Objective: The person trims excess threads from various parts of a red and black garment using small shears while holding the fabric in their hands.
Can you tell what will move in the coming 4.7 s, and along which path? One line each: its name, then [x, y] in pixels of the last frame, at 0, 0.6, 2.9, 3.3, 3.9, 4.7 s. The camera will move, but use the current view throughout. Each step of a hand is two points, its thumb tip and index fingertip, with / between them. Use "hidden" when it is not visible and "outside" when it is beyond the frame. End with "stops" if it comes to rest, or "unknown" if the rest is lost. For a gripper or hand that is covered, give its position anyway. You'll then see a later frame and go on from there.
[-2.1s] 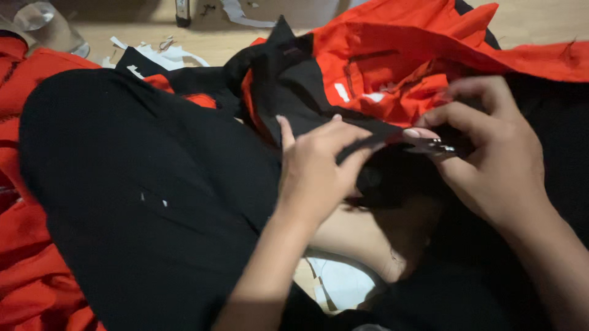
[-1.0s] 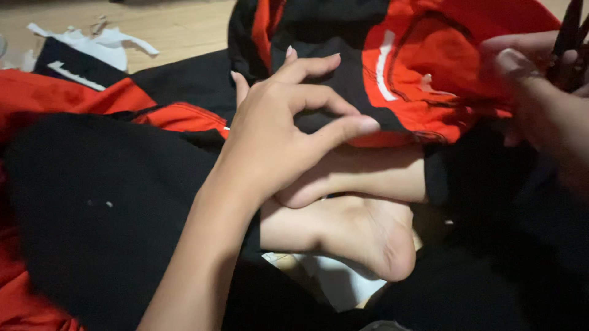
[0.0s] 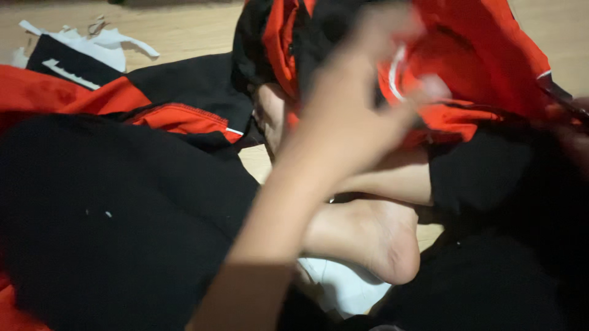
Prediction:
red and black garment: [451, 64] [349, 72] [342, 65] [360, 58] [360, 64] [354, 52]
small thread shears: [571, 103] [338, 166] hidden [588, 180] [585, 153] [579, 108]
left hand: [439, 90]/[419, 26] [209, 125]/[194, 110] [318, 114]/[298, 118] [389, 147]/[383, 149] [390, 169]/[405, 164] [454, 129]/[450, 143]
right hand: [554, 128]/[543, 110] [345, 183]/[312, 152] unknown

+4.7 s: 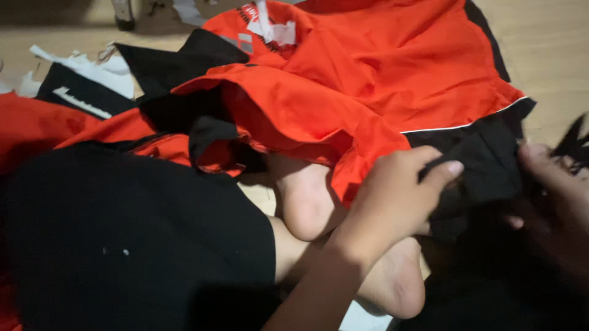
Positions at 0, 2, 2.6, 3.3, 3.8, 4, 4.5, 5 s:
red and black garment: [359, 87] [342, 85] [346, 81] [349, 81] [343, 82] [346, 83] [348, 82] [357, 65]
small thread shears: [571, 147] [578, 56] [490, 138] [501, 164] [439, 172] [415, 148] [406, 146] [460, 142]
left hand: [457, 166]/[452, 178] [453, 110]/[459, 122] [404, 114]/[412, 127] [412, 126]/[421, 136] [388, 142]/[398, 149] [388, 137]/[401, 144] [380, 137]/[389, 146] [372, 90]/[336, 92]
right hand: [521, 147]/[510, 181] [566, 76]/[497, 64] [473, 145]/[469, 115] [457, 150]/[454, 124] [423, 166]/[422, 140] [423, 157]/[419, 136] [414, 157]/[410, 138] [425, 147]/[412, 132]

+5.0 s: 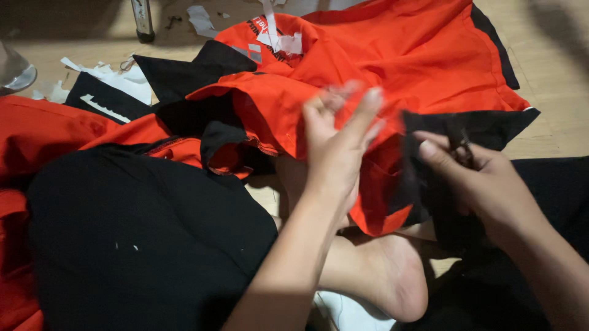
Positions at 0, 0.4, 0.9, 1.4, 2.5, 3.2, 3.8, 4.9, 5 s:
red and black garment: [359, 74] [358, 90] [334, 94] [338, 97] [347, 94] stops
small thread shears: [460, 147] [502, 147] [377, 126] [419, 108] [410, 113] [377, 143] [377, 144] stops
left hand: [371, 97]/[338, 99] [366, 149]/[360, 120] [310, 185]/[307, 152] [281, 196]/[324, 170] [362, 132]/[363, 138] [352, 126]/[348, 134] stops
right hand: [425, 152]/[413, 137] [460, 144]/[439, 139] [355, 152]/[358, 143] [385, 119]/[393, 127] [418, 98]/[386, 111] [375, 153]/[372, 128] [376, 149]/[372, 131] [372, 156]/[367, 137] [371, 157]/[366, 138]

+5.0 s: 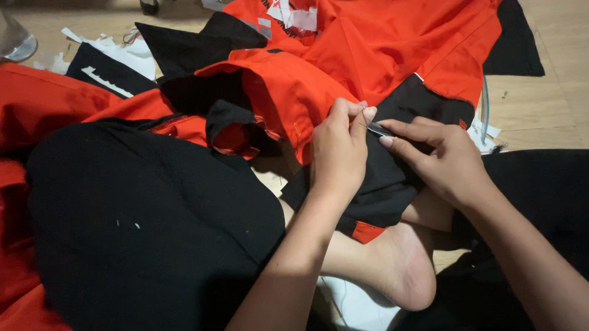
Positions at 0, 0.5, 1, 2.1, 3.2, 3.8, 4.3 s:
red and black garment: [359, 72] [358, 71] [362, 69] [359, 82] [372, 83] stops
small thread shears: [387, 132] [390, 133] [404, 110] [455, 104] [450, 104] [387, 133] [390, 138]
left hand: [369, 108]/[362, 115] [371, 111]/[362, 117] [348, 85]/[354, 106] [336, 101]/[335, 114] [339, 114]/[315, 98] [347, 113]/[341, 123] [354, 119]/[347, 129]
right hand: [384, 143]/[379, 123] [382, 140]/[377, 121] [400, 114]/[398, 101] [433, 108]/[419, 114] [429, 107]/[414, 115] [380, 135]/[382, 123] [380, 141]/[384, 130]

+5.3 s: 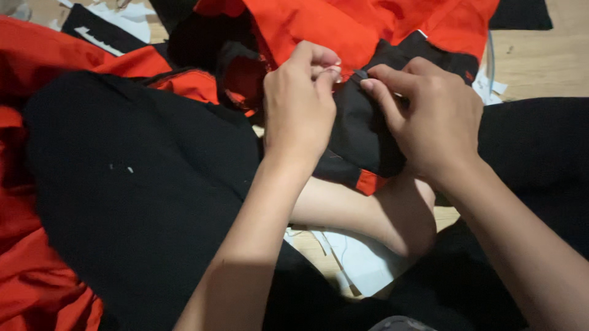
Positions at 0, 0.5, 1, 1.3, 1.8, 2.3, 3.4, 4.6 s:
red and black garment: [359, 37] [367, 29] [368, 17] [369, 7] [366, 8] [356, 8] [363, 28] [365, 24]
small thread shears: [370, 81] [368, 86] [362, 89] [370, 73] [365, 69] [380, 83] [470, 46] [417, 82]
left hand: [332, 70]/[335, 66] [347, 80]/[339, 89] [348, 78]/[337, 85] [360, 59]/[333, 91] [354, 69]/[350, 79] [349, 42]/[317, 74] [356, 97]/[366, 76] [358, 76]/[358, 76]
right hand: [368, 83]/[370, 77] [363, 90]/[368, 81] [362, 89]/[362, 84] [370, 75]/[374, 63] [365, 77]/[371, 61] [352, 90]/[376, 73] [425, 62]/[433, 47] [395, 91]/[392, 83]

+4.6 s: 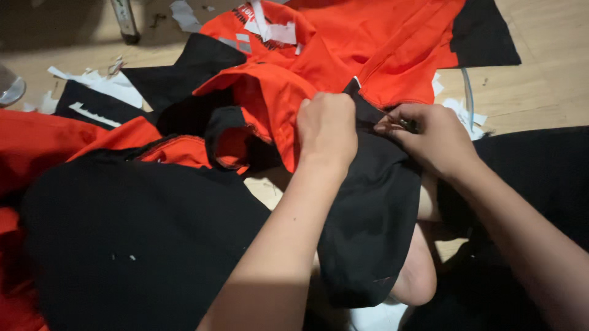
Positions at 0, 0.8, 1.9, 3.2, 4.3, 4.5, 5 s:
red and black garment: [345, 74] [342, 74] [352, 79] [344, 73] [343, 75] [344, 74] [335, 84]
small thread shears: [400, 124] [412, 109] [426, 103] [477, 75] [405, 90] [447, 81] [503, 82]
left hand: [344, 119]/[344, 119] [348, 96]/[346, 92] [344, 117]/[339, 79] [344, 95]/[343, 92] [359, 116]/[361, 85] [348, 115]/[350, 88] [296, 108]/[285, 84]
right hand: [381, 133]/[377, 125] [393, 116]/[393, 111] [387, 105]/[403, 88] [450, 63]/[439, 87] [375, 95]/[375, 99] [422, 67]/[429, 93] [468, 66]/[464, 66]

